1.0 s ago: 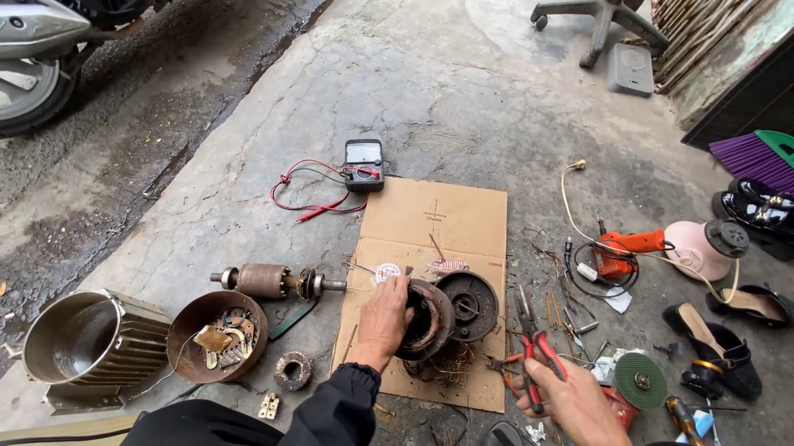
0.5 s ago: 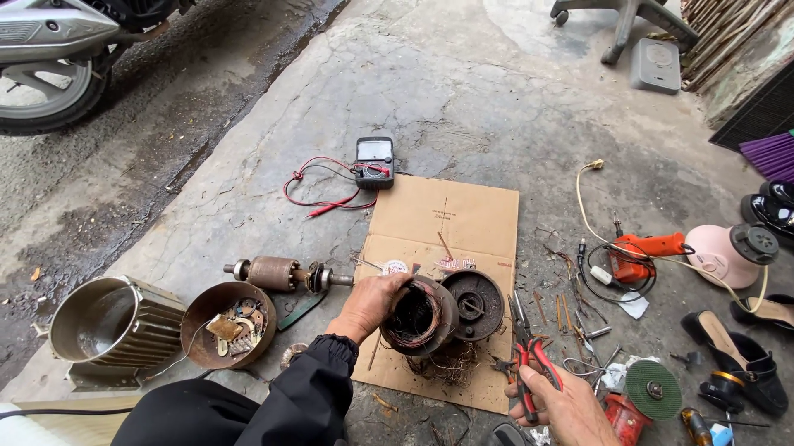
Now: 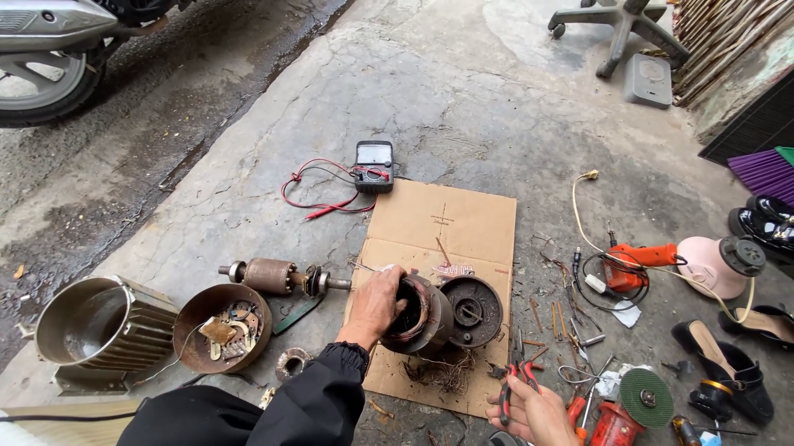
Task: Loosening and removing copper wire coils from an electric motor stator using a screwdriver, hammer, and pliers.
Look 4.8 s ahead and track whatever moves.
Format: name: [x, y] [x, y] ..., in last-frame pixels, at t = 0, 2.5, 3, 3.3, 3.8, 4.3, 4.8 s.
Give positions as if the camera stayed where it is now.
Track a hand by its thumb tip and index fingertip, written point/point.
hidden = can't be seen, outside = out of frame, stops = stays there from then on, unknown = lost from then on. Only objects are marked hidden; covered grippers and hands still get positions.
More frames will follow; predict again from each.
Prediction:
motor stator with copper windings: [413, 313] hidden hidden hidden [354, 330] [355, 321] [352, 321]
red-handled long-nose pliers: [516, 375] [514, 393] stops
grey-green motor end cap: hidden [542, 245] [524, 269] [527, 276] [529, 278] [462, 301] [436, 322]
right hand: [514, 377]/[506, 384] [555, 262]/[567, 248] [524, 292]/[538, 270] [523, 289]/[539, 280] [508, 296]/[536, 289] [488, 302]/[470, 298] [499, 330]/[503, 330]

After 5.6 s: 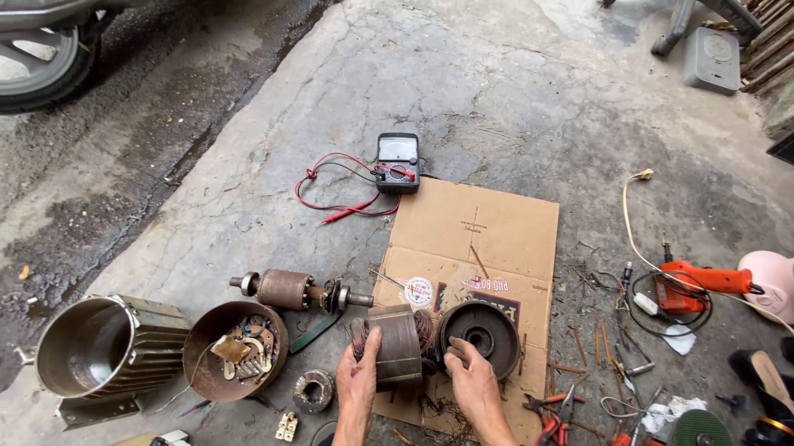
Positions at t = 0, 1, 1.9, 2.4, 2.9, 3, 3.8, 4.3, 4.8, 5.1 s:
motor stator with copper windings: [392, 346] [474, 346] [483, 333] [487, 332] [493, 333] stops
left hand: [377, 334]/[378, 340] [476, 351]/[465, 343] [504, 346]/[484, 313] [450, 322]/[441, 307] [478, 335]/[463, 309] [476, 330]/[464, 311] [474, 327]/[468, 324] [473, 334]/[476, 333] [465, 320]/[467, 320] [466, 322]/[469, 319]
right hand: [452, 358]/[455, 343] [541, 335]/[510, 336] [513, 312]/[521, 307] [524, 315]/[528, 306] stops

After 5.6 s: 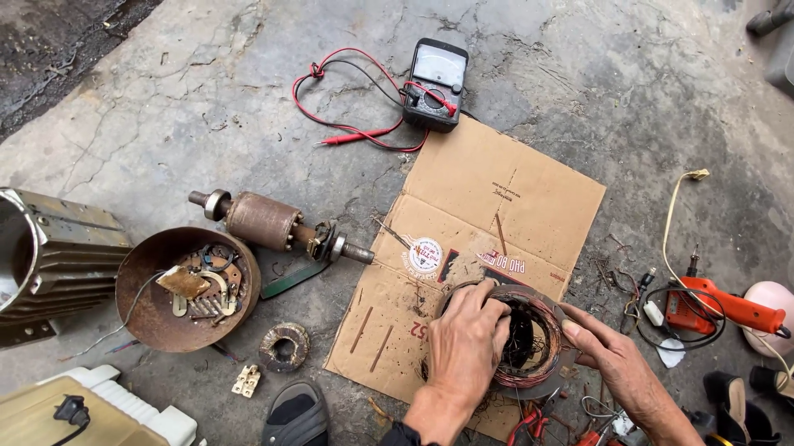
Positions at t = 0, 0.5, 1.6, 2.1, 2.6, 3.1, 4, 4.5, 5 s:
motor stator with copper windings: [515, 336] [520, 345] [527, 351] [525, 347] [522, 343] [520, 341] [524, 341] [524, 345] [527, 336]
tangled bundle of copper wire: [473, 398] [473, 398] [473, 398] [473, 398] [473, 398] [473, 398] [473, 398] [473, 398] [450, 392]
left hand: [502, 319]/[502, 314] [509, 340]/[498, 342] [482, 303]/[479, 312] [486, 311]/[476, 311] [500, 351]/[459, 314] [477, 349]/[463, 316] [472, 287]/[476, 297] [386, 350]/[380, 327] [458, 414]/[426, 383]
right hand: [570, 327]/[560, 310] [572, 332]/[556, 313] [583, 339]/[565, 319] [575, 337]/[556, 317] [571, 325]/[551, 303] [575, 323]/[553, 300] stops

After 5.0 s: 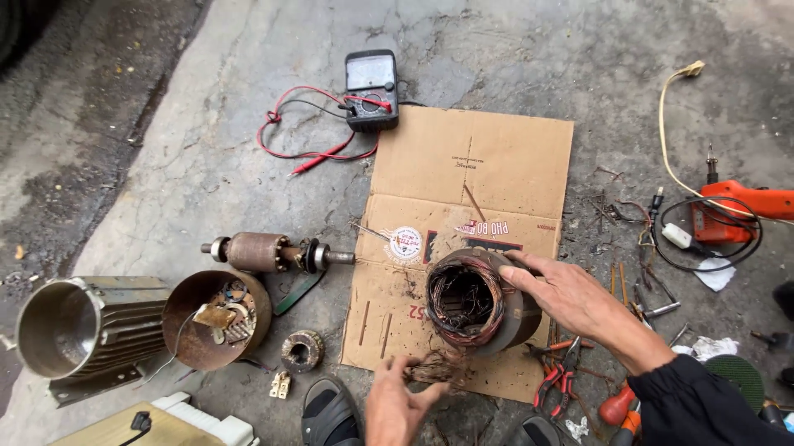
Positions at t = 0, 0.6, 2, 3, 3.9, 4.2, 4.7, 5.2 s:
motor stator with copper windings: [480, 301] [486, 306] [472, 299] [468, 281] [466, 309] [467, 301] [475, 298] [464, 297]
tangled bundle of copper wire: [434, 368] [280, 173] [416, 189] stops
left hand: [446, 388]/[417, 364] [302, 206]/[247, 200] [431, 294]/[444, 286] [447, 220]/[454, 212] [433, 326]/[418, 284] [435, 326]/[420, 280] [441, 313]/[431, 279] [440, 321]/[421, 278]
right hand: [511, 274]/[515, 259] [524, 281]/[514, 264] [513, 276]/[510, 258] [468, 268]/[456, 263] [516, 310]/[518, 281] [471, 348]/[456, 329] [471, 326]/[477, 323] [476, 321]/[471, 296]

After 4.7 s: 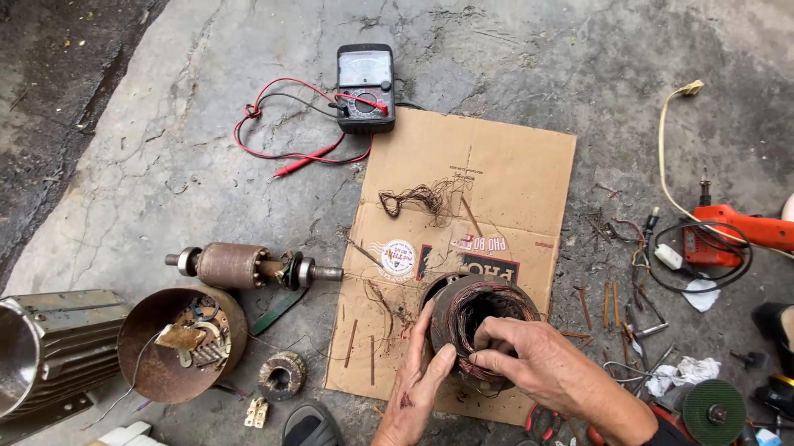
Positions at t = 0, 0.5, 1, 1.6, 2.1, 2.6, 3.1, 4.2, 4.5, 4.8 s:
left hand: [450, 349]/[434, 304] [446, 354]/[423, 303] [442, 364]/[421, 306] [445, 363]/[424, 303] [444, 345]/[423, 306] [439, 344]/[422, 304] [441, 345]/[423, 307] [445, 344]/[428, 306] [439, 346]/[427, 305] [434, 349]/[421, 309]
right hand: [480, 362]/[486, 357] [485, 355]/[480, 328] [501, 346]/[492, 329] [475, 373]/[468, 368] [470, 371]/[468, 353] [473, 365]/[476, 335] [476, 358]/[467, 325] [489, 344]/[493, 327] [490, 355]/[485, 339] [490, 378]/[490, 363]

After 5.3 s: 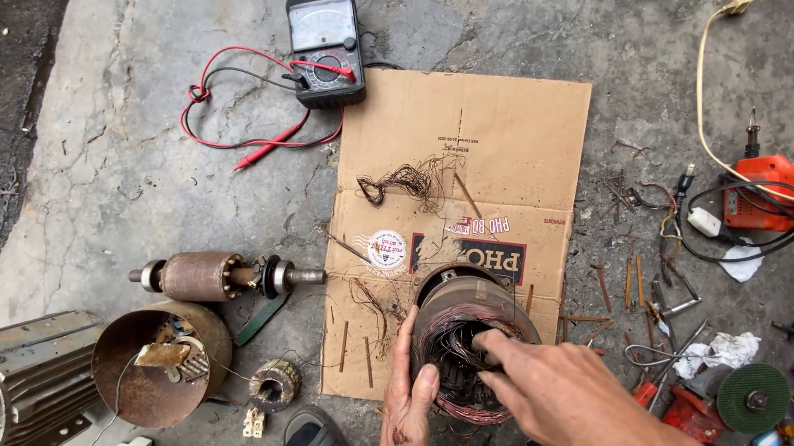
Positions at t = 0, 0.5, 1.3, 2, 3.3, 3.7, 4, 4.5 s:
left hand: [429, 367]/[411, 314] [433, 367]/[418, 315] [432, 366]/[417, 313] [435, 369]/[419, 316] [446, 375]/[420, 311] stops
right hand: [494, 376]/[489, 347] [498, 408]/[488, 399] [481, 386]/[489, 383] [504, 364]/[508, 367] [497, 382]/[513, 380] [491, 362]/[504, 352] [509, 369]/[507, 336] [509, 403]/[505, 398]

